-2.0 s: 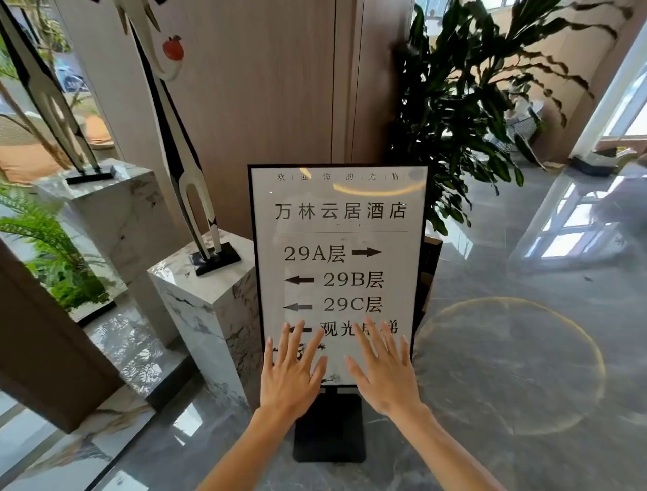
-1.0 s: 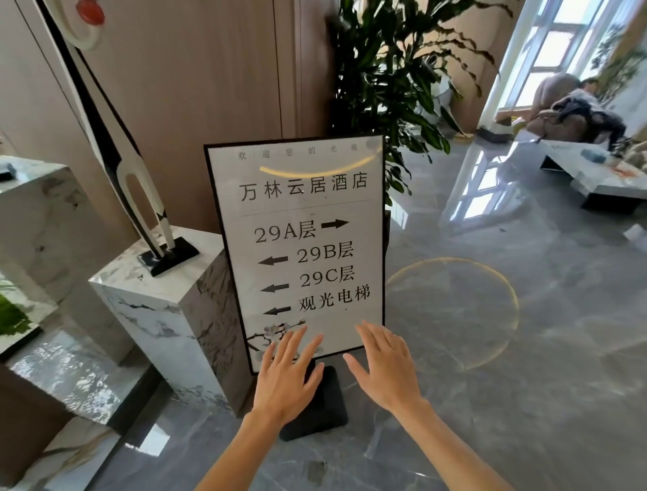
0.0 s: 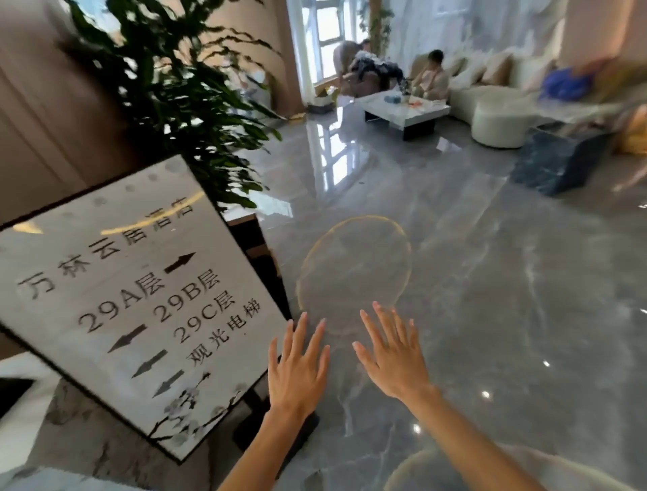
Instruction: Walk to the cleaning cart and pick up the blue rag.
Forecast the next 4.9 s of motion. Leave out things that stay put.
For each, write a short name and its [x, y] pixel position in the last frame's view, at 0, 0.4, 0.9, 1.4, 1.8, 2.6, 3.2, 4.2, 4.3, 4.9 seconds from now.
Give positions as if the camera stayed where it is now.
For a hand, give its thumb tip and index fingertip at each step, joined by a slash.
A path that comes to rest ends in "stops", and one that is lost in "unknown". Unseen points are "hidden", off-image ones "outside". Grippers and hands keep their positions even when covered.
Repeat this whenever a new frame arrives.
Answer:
left hand: [326, 350]/[320, 320] [382, 377]/[384, 344] [462, 458]/[473, 417] outside unknown
right hand: [357, 345]/[367, 309] [420, 383]/[446, 350] [513, 486]/[565, 462] outside unknown

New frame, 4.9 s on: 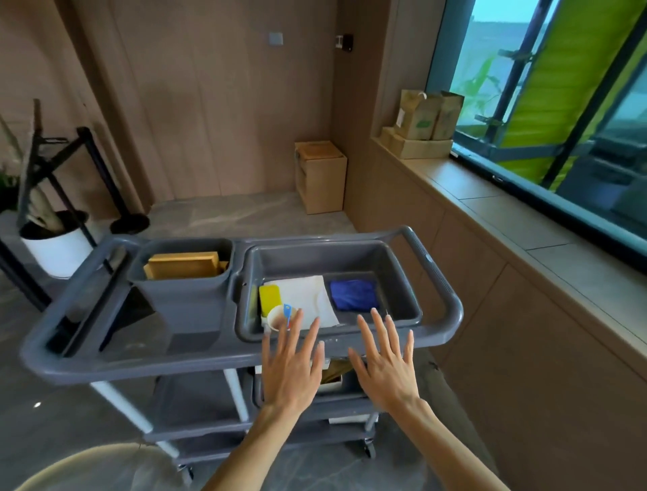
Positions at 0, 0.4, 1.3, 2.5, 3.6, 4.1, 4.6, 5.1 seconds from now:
blue rag: [354, 295] [354, 295] [354, 295] [354, 295] [347, 292] [344, 290] [342, 283] [348, 260]
left hand: [319, 345]/[314, 320] [320, 307]/[319, 288] [346, 258]/[340, 249] [342, 292]/[341, 288] [337, 297]/[334, 292] [333, 298]/[328, 291] [330, 292]/[324, 287] [334, 270]/[328, 262]
right hand: [351, 349]/[363, 315] [345, 308]/[357, 282] [370, 266]/[371, 249] [361, 293]/[359, 286] [361, 295]/[357, 288] [360, 295]/[354, 286] [359, 283]/[356, 278] [365, 256]/[362, 251]

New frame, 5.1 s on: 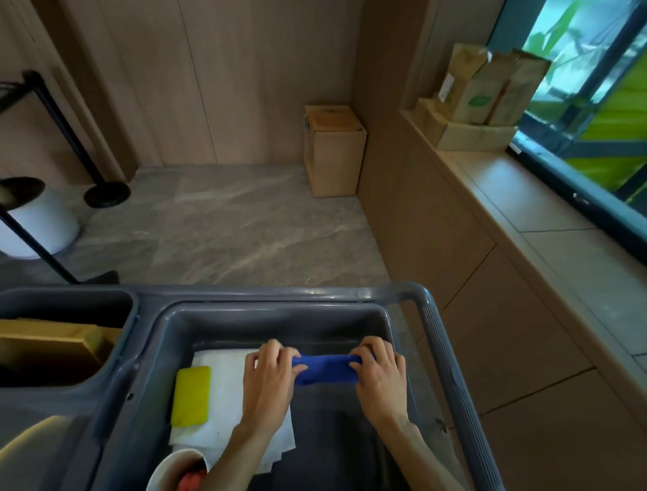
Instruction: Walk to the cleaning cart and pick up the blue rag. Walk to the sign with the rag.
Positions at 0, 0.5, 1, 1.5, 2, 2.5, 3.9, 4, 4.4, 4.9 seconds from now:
blue rag: [327, 368] [336, 329] [347, 285] [344, 241] [328, 241] [326, 243] outside outside hidden hidden
left hand: [300, 381]/[291, 367] [312, 319]/[302, 315] [310, 276]/[311, 266] [300, 228]/[307, 229] [283, 224]/[291, 226] [272, 233]/[284, 224] unknown
right hand: [356, 369]/[352, 354] [371, 322]/[371, 313] [388, 268]/[381, 261] [391, 219]/[384, 218] [376, 218]/[371, 212] [371, 219]/[364, 215] outside outside unknown

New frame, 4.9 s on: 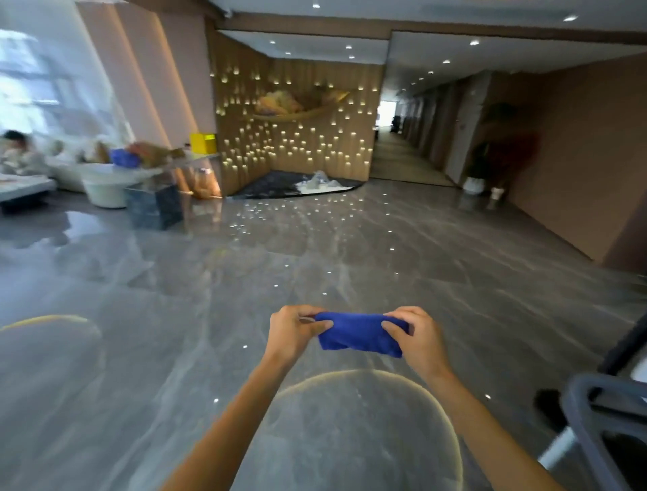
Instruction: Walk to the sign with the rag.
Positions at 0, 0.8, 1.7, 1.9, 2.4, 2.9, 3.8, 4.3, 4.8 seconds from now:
blue rag: [359, 333] [196, 303] outside outside outside outside outside outside outside
left hand: [328, 328]/[330, 317] [161, 313]/[161, 300] outside outside outside outside outside outside outside
right hand: [386, 326]/[385, 321] [218, 288]/[213, 285] outside outside outside outside outside outside outside

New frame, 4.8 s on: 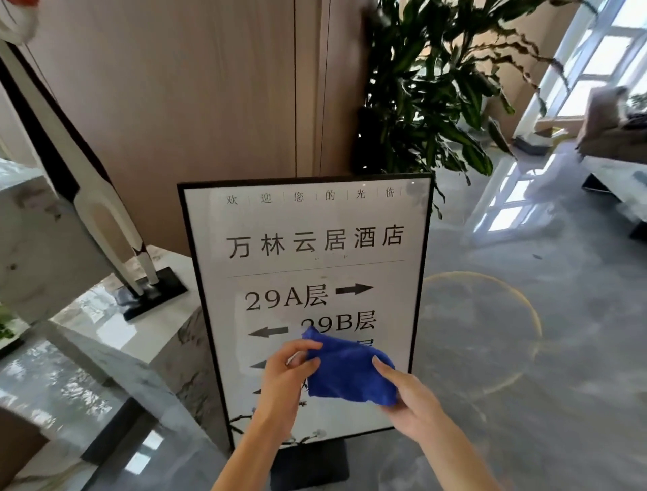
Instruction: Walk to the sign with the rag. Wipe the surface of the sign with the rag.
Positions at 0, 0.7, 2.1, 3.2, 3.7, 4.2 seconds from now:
blue rag: [348, 370] [335, 383] [391, 335] [382, 272] [358, 270] [301, 275]
left hand: [315, 364]/[322, 349] [305, 368]/[311, 354] [227, 292]/[212, 261] [226, 297]/[215, 272] [224, 298]/[216, 274] [228, 303]/[218, 277]
right hand: [368, 365]/[360, 361] [358, 355]/[333, 362] [426, 318]/[396, 308] [379, 261]/[409, 251] [359, 254]/[381, 232] [279, 266]/[283, 237]

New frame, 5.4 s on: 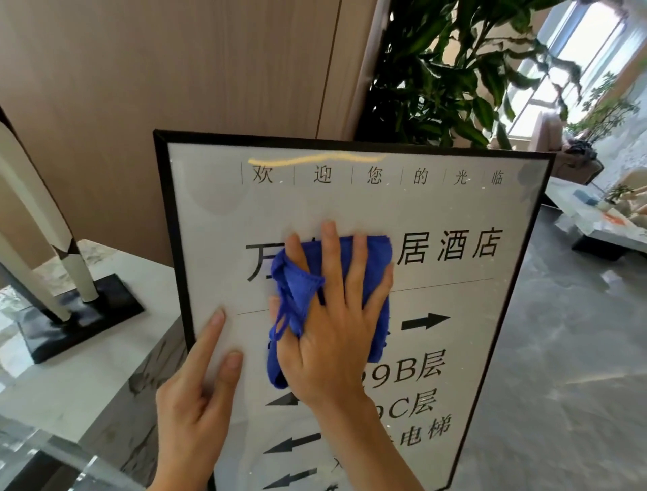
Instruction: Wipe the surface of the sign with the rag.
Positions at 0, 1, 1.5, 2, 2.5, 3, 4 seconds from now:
blue rag: [329, 304] [484, 262] [343, 308] [338, 400] [454, 370] [378, 407] [446, 438]
left hand: [236, 358]/[219, 311] [235, 378]/[208, 327] [232, 375]/[214, 335] [232, 380]/[213, 340] [232, 391]/[218, 358] [230, 440]/[214, 404] [206, 422]/[182, 382]
right hand: [283, 296]/[296, 233] [481, 231]/[527, 200] [300, 290]/[311, 233] [305, 383]/[315, 346] [453, 351]/[480, 323] [354, 389]/[364, 349] [431, 424]/[435, 397]

